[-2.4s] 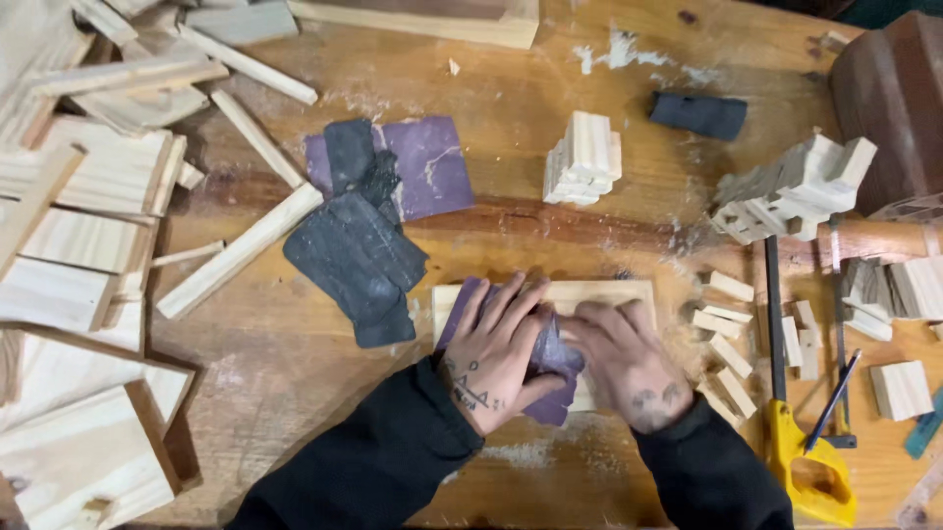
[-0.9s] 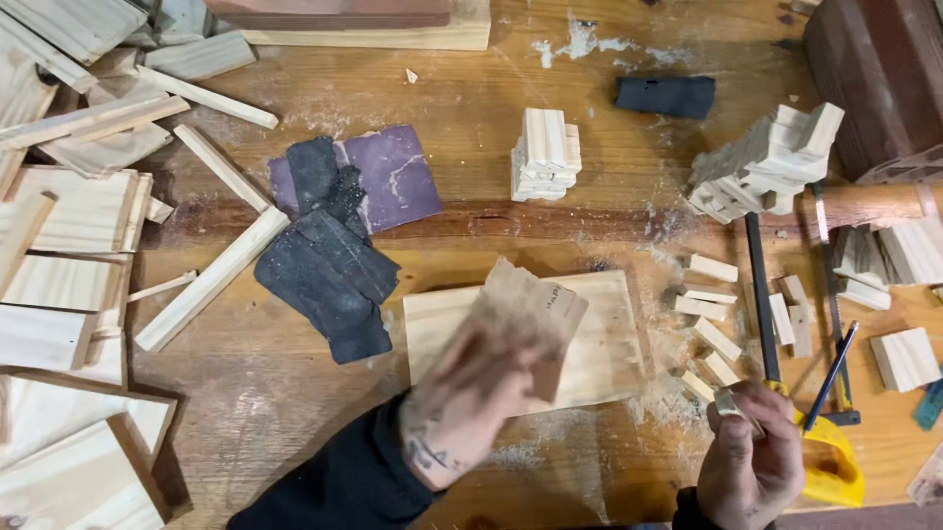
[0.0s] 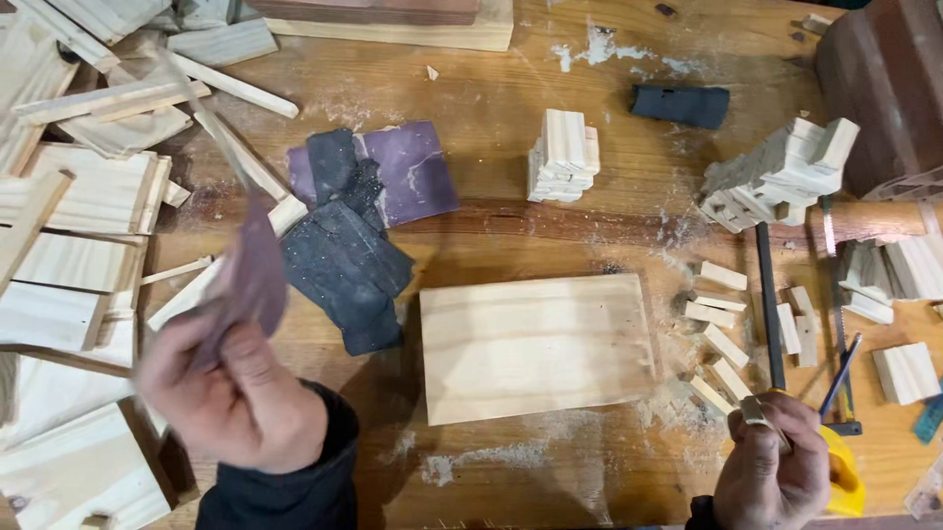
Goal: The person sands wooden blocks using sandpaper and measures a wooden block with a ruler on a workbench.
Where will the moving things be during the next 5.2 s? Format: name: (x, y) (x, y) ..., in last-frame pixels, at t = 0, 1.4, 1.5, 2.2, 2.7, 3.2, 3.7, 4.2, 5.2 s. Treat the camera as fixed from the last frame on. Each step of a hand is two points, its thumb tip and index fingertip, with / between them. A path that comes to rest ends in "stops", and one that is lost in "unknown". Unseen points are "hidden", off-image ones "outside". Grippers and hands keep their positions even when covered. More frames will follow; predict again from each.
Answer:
worn purple sandpaper sheet: (248, 243) (530, 373) (536, 372) (508, 349) (509, 351) (510, 349) (521, 344) stops
small pale wooden block: (754, 412) (748, 387) (740, 380) (610, 366) (533, 329) (541, 329) (655, 308) (568, 363) (576, 347)
left hand: (221, 332)/(196, 325) (430, 301)/(460, 274) (438, 307)/(468, 282) (482, 319)/(482, 295) (523, 351)/(520, 307) (513, 340)/(505, 306) (550, 390)/(550, 349) (544, 388)/(536, 361) (545, 386)/(541, 358)
right hand: (770, 426)/(767, 414) (757, 397)/(749, 389) (750, 400)/(747, 384) (619, 372)/(642, 341) (546, 346)/(547, 318) (548, 353)/(545, 316) (651, 325)/(642, 309) (555, 365)/(556, 337) (560, 347)/(573, 336)

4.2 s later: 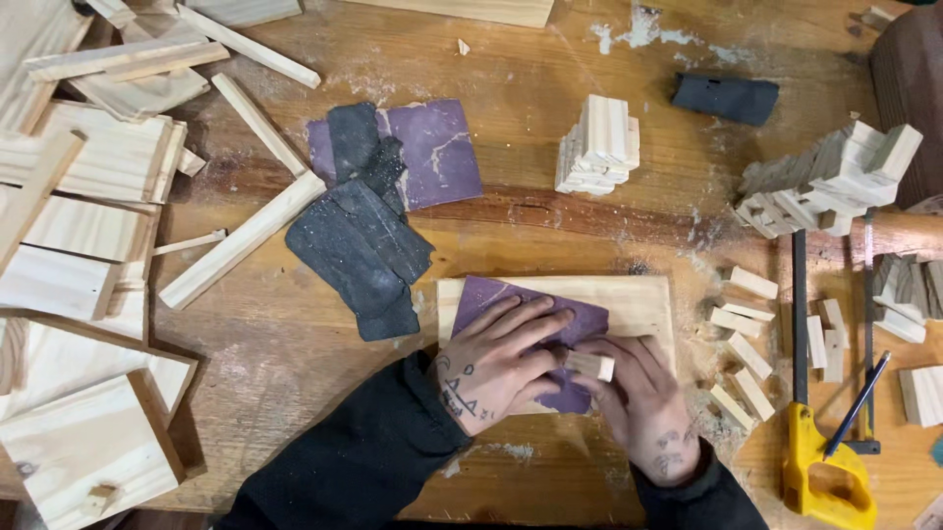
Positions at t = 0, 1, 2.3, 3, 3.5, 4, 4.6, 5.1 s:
small pale wooden block: (588, 364) (594, 346) (624, 332) (615, 326) (626, 327) (627, 325) (579, 352) (576, 351)
left hand: (560, 387)/(554, 359) (562, 384)/(560, 356) (560, 388)/(555, 362) (569, 400)/(552, 368) (564, 395)/(558, 362) (567, 391)/(552, 369) (563, 394)/(568, 304) (560, 395)/(566, 300)
right hand: (575, 365)/(577, 336) (578, 345)/(592, 334) (610, 339)/(617, 318) (606, 347)/(606, 337) (600, 346)/(591, 333) (612, 341)/(600, 328) (579, 347)/(577, 334) (568, 350)/(576, 339)

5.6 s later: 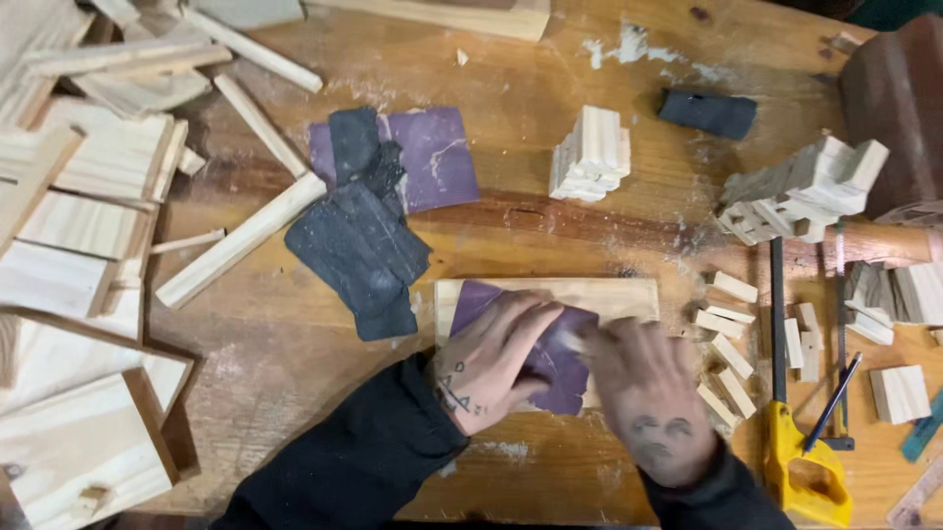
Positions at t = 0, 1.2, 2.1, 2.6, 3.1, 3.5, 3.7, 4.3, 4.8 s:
worn purple sandpaper sheet: (530, 346) (549, 353) (554, 345) (563, 349) (560, 346) (562, 352) (561, 351) (564, 355) (555, 349)
small pale wooden block: (570, 340) (565, 357) (547, 319) (552, 315) (570, 358) (550, 362) (543, 364) (540, 360) (567, 369)
left hand: (551, 379)/(559, 302) (543, 410)/(562, 330) (534, 368)/(555, 322) (544, 361)/(567, 323) (536, 372)/(562, 349) (529, 372)/(553, 361) (547, 403)/(550, 354) (548, 388)/(539, 365) (571, 400)/(565, 366)
right hand: (601, 353)/(588, 322) (541, 395)/(579, 353) (566, 393)/(589, 343) (571, 398)/(596, 352) (578, 404)/(596, 360) (578, 405)/(597, 360) (579, 402)/(595, 357) (596, 401)/(597, 366) (576, 401)/(597, 348)

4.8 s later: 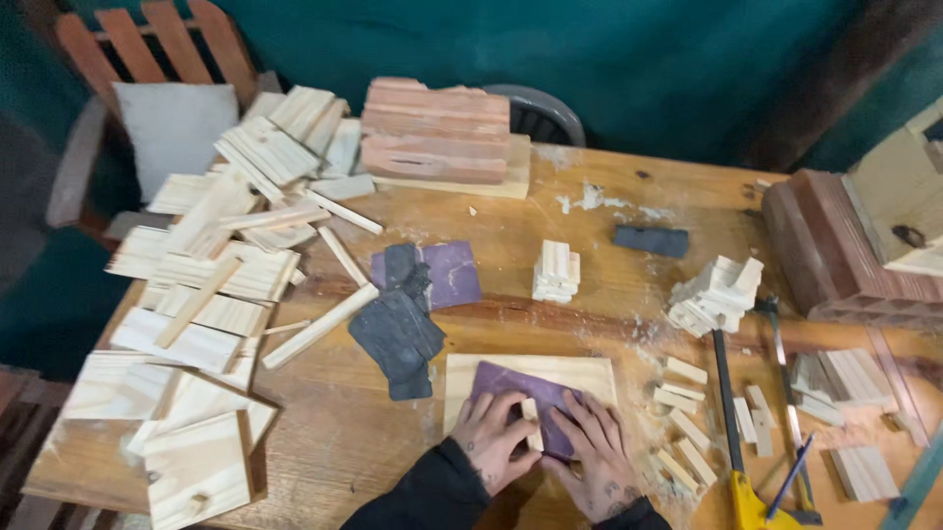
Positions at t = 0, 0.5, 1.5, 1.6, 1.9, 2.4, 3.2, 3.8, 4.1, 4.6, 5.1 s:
small pale wooden block: (532, 425) (526, 408) (516, 400) (519, 405) (528, 420) (524, 424) (539, 434) (525, 407) (511, 389) (506, 392) (514, 401)
left hand: (535, 451)/(530, 423) (534, 442)/(540, 424) (539, 448)/(534, 429) (536, 428)/(523, 411) (533, 436)/(539, 409) (523, 437)/(524, 418) (541, 450)/(536, 438) (538, 447)/(536, 430) (529, 423)/(525, 410) (520, 429)/(514, 414) (530, 448)/(525, 431)
right hand: (543, 456)/(554, 409) (543, 464)/(557, 410) (542, 459)/(554, 409) (541, 456)/(554, 407) (539, 455)/(552, 407) (540, 454)/(553, 406) (539, 451)/(554, 404) (536, 450)/(568, 394) (532, 464)/(567, 392) (546, 454)/(557, 405) (542, 451)/(557, 403)

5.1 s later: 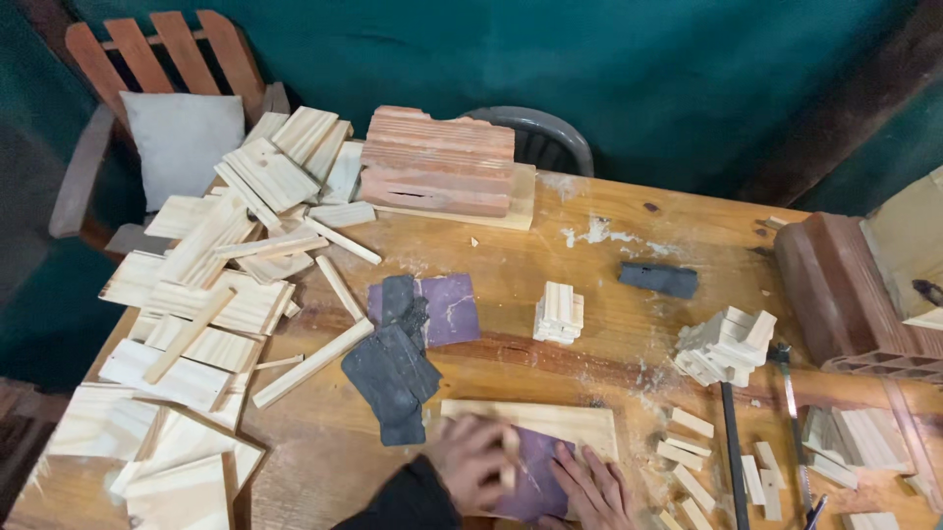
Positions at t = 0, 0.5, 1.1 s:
small pale wooden block: (508, 456) (511, 463) (523, 495)

